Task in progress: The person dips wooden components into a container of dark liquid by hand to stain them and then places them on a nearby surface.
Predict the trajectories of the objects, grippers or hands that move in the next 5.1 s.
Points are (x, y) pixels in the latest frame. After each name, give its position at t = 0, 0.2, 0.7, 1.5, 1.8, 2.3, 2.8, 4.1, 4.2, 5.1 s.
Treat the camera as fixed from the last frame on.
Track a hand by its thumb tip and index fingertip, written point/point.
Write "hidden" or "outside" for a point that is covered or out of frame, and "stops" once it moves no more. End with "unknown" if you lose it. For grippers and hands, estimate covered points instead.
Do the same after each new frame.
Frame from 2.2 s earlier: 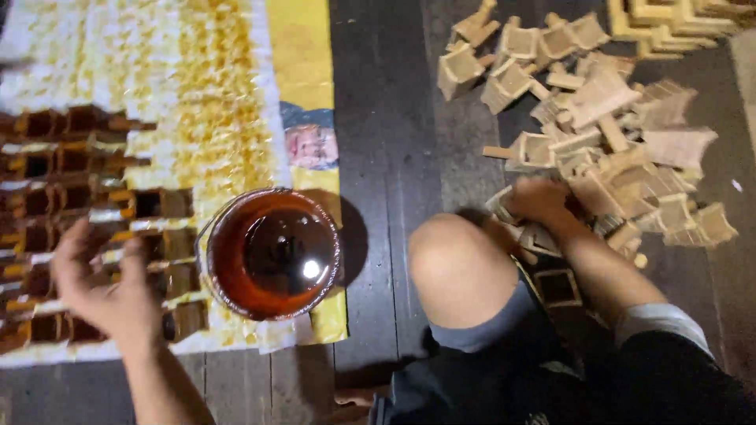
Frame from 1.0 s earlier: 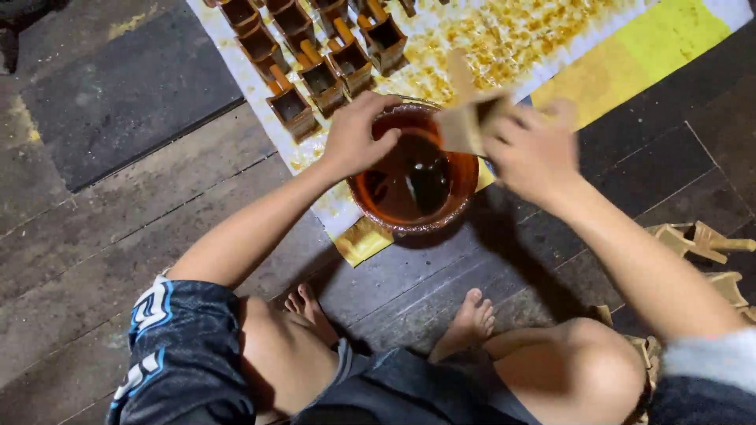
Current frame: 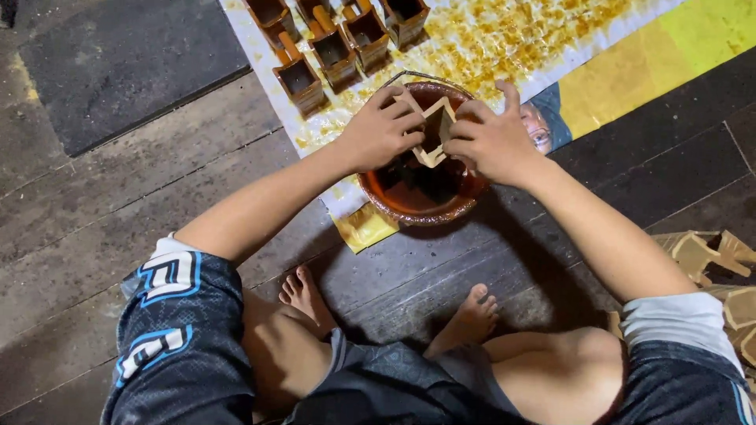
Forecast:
square wooden cup with stick handle: (432, 132) (431, 133) (411, 167) (416, 170) (427, 164) (429, 162) (418, 156) (422, 177) (428, 174) (427, 153)
left hand: (428, 136)/(415, 135) (421, 136)/(416, 134) (369, 114)/(373, 91) (366, 120)/(371, 98) (369, 127)/(377, 103) (370, 133)/(377, 107) (381, 136)/(383, 113) (413, 160)/(421, 160) (414, 163)/(425, 162) (413, 149)/(425, 152)
right hand: (452, 149)/(446, 148) (453, 149)/(445, 147) (431, 178)/(426, 184) (439, 178)/(438, 186) (451, 174)/(446, 181) (451, 178)/(441, 182) (435, 164)/(437, 156) (442, 173)/(443, 167) (451, 164)/(449, 156) (447, 165)/(439, 151)

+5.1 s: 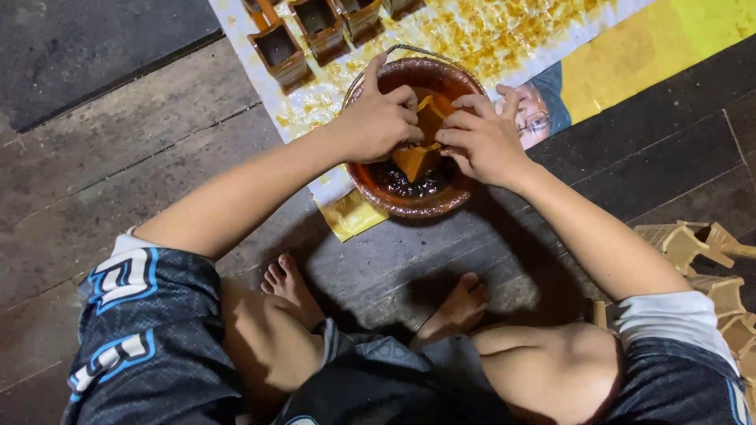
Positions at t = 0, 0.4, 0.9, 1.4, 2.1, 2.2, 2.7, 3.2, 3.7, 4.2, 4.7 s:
square wooden cup with stick handle: (423, 139) (433, 115) (433, 121) (431, 120) (429, 126) (431, 119) (427, 128) (431, 127) (429, 129) (435, 119) (432, 128)
left hand: (408, 135)/(421, 139) (418, 113)/(415, 127) (424, 117)/(411, 131) (413, 120)/(406, 129) (411, 123)/(408, 131) (415, 122)/(404, 129) (412, 124)/(409, 133) (411, 130)/(405, 136) (412, 124)/(411, 131) (415, 114)/(402, 127) (411, 118)/(408, 127)
right hand: (444, 153)/(436, 138) (448, 133)/(446, 134) (450, 138)/(437, 132) (451, 134)/(442, 130) (440, 143)/(437, 133) (443, 138)/(440, 134) (452, 154)/(440, 137) (441, 148)/(442, 146) (450, 151)/(441, 138) (445, 144)/(444, 141) (447, 152)/(440, 136)

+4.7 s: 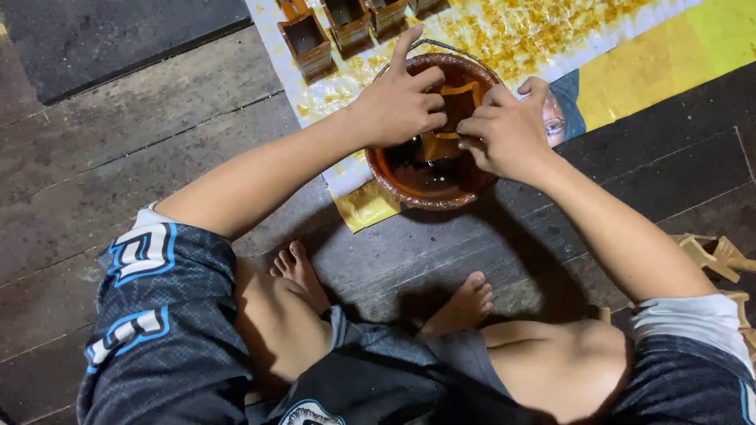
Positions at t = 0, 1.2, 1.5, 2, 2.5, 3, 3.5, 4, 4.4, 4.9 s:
square wooden cup with stick handle: (452, 120) (456, 112) (453, 113) (457, 114) (457, 110) (466, 104) (481, 106) (472, 111) stops
left hand: (433, 110)/(429, 118) (432, 97)/(420, 114) (434, 96)/(429, 109) (432, 97)/(427, 111) (436, 99)/(430, 110) (445, 104)/(443, 112) (467, 97)/(445, 112) (453, 107)/(443, 115) (454, 105)/(443, 111) (447, 104)/(442, 110)
right hand: (466, 145)/(460, 129) (459, 137)/(457, 131) (472, 133)/(461, 121) (464, 143)/(458, 131) (469, 137)/(462, 124) (470, 122)/(469, 128) (495, 134)/(488, 130) (481, 130)/(475, 129) (476, 131)/(473, 130) (473, 124)/(472, 126)

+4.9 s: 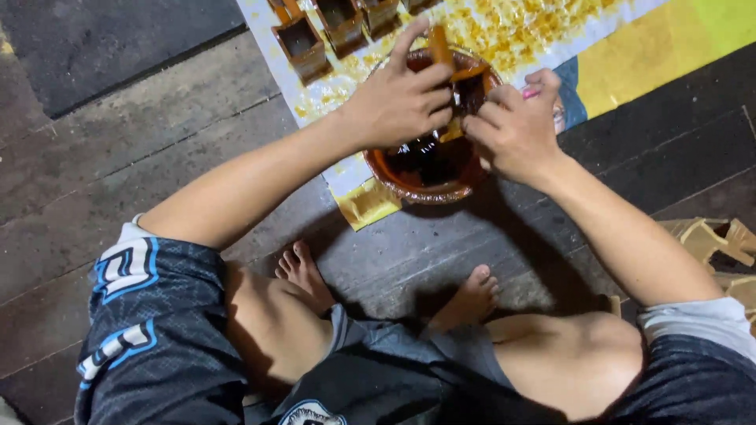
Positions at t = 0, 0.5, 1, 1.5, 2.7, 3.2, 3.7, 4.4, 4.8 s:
left hand: (441, 97)/(437, 104) (438, 92)/(421, 111) (438, 94)/(420, 111) (437, 91)/(423, 109) (433, 91)/(423, 108) (438, 88)/(422, 108) (436, 85)/(420, 103) stops
right hand: (468, 116)/(467, 119) (472, 129)/(465, 125) (470, 143)/(463, 124) (476, 135)/(463, 115) (472, 136)/(464, 117) (472, 131)/(469, 123) (470, 126)/(467, 119) (465, 134)/(464, 122) (469, 129)/(464, 122)

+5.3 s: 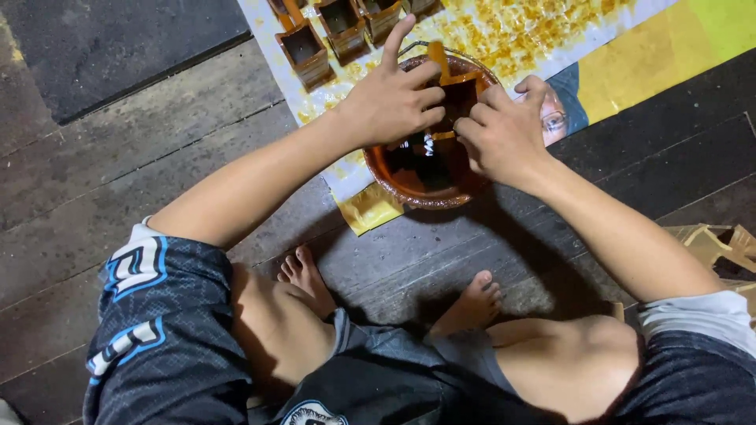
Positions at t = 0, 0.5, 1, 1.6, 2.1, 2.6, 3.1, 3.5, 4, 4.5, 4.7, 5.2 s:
square wooden cup with stick handle: (455, 106) (453, 113) (454, 115) (458, 106) (455, 112) (452, 113) (453, 118) (452, 114) (452, 116) (449, 123) (452, 120) (463, 111)
left hand: (438, 94)/(422, 109) (429, 101)/(424, 110) (433, 88)/(425, 105) (437, 87)/(425, 103) (437, 89)/(426, 106) (430, 90)/(417, 108) (432, 91)/(416, 111) (432, 93)/(421, 109) (431, 101)/(421, 110) (431, 100)/(422, 110) (434, 97)/(426, 105) (376, 43)/(371, 30)
right hand: (475, 129)/(470, 128) (467, 142)/(455, 123) (471, 138)/(461, 120) (467, 133)/(462, 129) (465, 142)/(461, 133) (461, 145)/(459, 132) (457, 151)/(455, 136) (459, 147)/(458, 134) (459, 145)/(467, 138) (458, 147)/(458, 132) (460, 144)/(460, 130) (489, 138)/(493, 116)

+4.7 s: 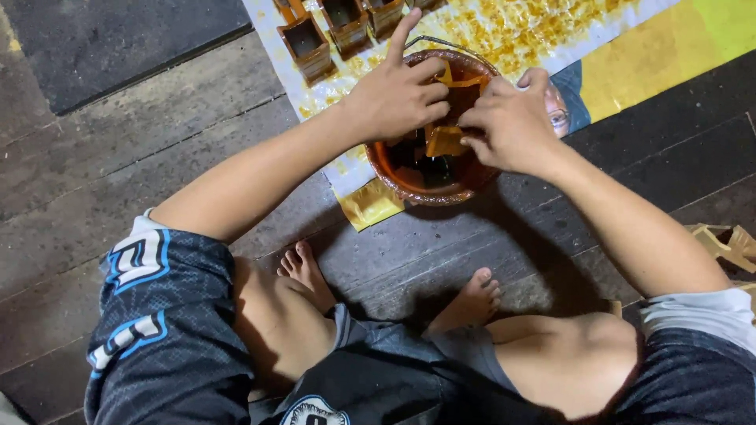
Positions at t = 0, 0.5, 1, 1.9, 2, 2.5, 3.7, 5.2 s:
square wooden cup with stick handle: (455, 116) (466, 107) (495, 81) (467, 100) (458, 122) (462, 111) (453, 122) (474, 98)
left hand: (438, 93)/(429, 101) (379, 37)/(375, 24) (346, 39)/(339, 27) (345, 53)/(337, 55) (347, 51)/(340, 54) (358, 48)/(353, 48) stops
right hand: (463, 141)/(463, 127) (492, 134)/(496, 112) (522, 107)/(535, 91) (493, 130)/(490, 124) (471, 141)/(474, 134) (473, 140)/(481, 127) (467, 152)/(470, 139) (484, 129)/(491, 121)

